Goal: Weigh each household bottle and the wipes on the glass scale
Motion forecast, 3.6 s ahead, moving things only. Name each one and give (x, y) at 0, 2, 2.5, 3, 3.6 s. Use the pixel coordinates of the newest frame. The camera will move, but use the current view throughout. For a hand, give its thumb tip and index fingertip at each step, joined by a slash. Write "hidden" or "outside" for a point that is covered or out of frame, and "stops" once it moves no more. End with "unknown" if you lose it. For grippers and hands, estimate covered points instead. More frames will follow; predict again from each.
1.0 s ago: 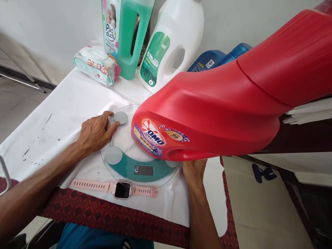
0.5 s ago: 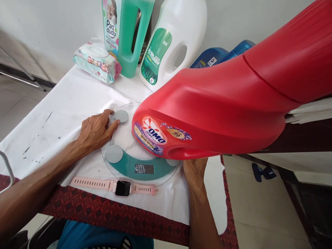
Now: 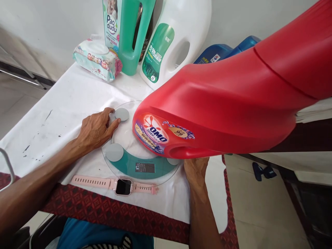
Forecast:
red OMO detergent bottle: (215, 109) (215, 109) (215, 109) (235, 99) (260, 86)
right hand: (182, 144)/(183, 148) (177, 149)/(182, 147) (191, 154)/(192, 139) unknown

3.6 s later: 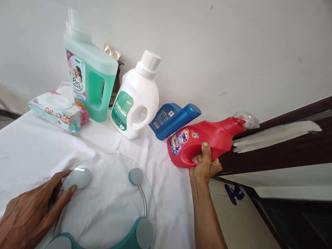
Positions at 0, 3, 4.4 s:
red OMO detergent bottle: (205, 140) (220, 136) (220, 136)

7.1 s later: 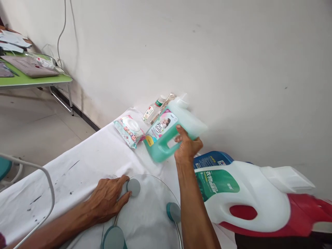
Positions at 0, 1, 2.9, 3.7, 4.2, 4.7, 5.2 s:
green Paodudu detergent bottle: (171, 131) (225, 222) (211, 150) (205, 143) stops
dark olive pump bottle: (167, 120) (167, 120) (167, 120) (167, 120) (176, 133) (192, 158) (182, 224)
right hand: (177, 125)/(182, 132) outside (228, 145)/(225, 153) (196, 134)/(227, 141) unknown

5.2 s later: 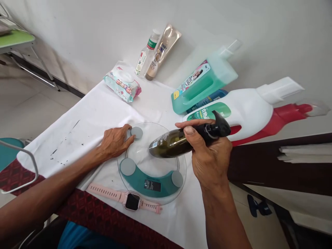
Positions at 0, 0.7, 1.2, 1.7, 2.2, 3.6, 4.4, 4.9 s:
dark olive pump bottle: (182, 140) (185, 137) (185, 137) (179, 139) (194, 102) (200, 104) stops
pack of wet wipes: (122, 84) (122, 84) (122, 84) (122, 84) (122, 84) (147, 91) (162, 159) (162, 159)
right hand: (187, 128)/(186, 124) (194, 164)/(189, 155) (200, 164)/(195, 155) (185, 126)/(186, 123) (196, 89)/(204, 90) (139, 95)/(155, 83) (219, 192)/(206, 180) (208, 192)/(197, 184)

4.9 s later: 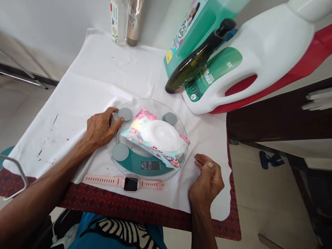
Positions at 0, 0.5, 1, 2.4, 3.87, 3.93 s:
pack of wet wipes: (157, 138) (157, 138) (161, 139) hidden (185, 156) (185, 156)
gold squeeze tube: (135, 21) (135, 21) (135, 21) (132, 2) (194, 109) (191, 107)
right hand: (211, 162)/(199, 156) (193, 156)/(207, 139) (161, 149)/(181, 136) outside (186, 118)/(188, 112) (185, 129)/(192, 112)

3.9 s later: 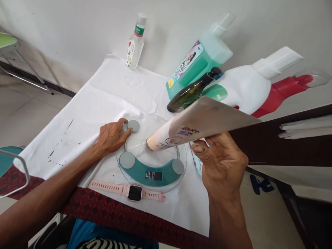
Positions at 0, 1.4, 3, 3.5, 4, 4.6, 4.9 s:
gold squeeze tube: (197, 124) (193, 125) (225, 92) stops
clear bottle with white cap: (136, 43) (136, 43) hidden (148, 56) (192, 122) (181, 122) (181, 122)
left hand: (130, 128)/(125, 123) (130, 127)/(125, 122) (129, 130)/(130, 130) (129, 130)/(128, 130) (130, 128)/(126, 124) stops
right hand: (194, 141)/(198, 129) (184, 136)/(201, 119) unknown

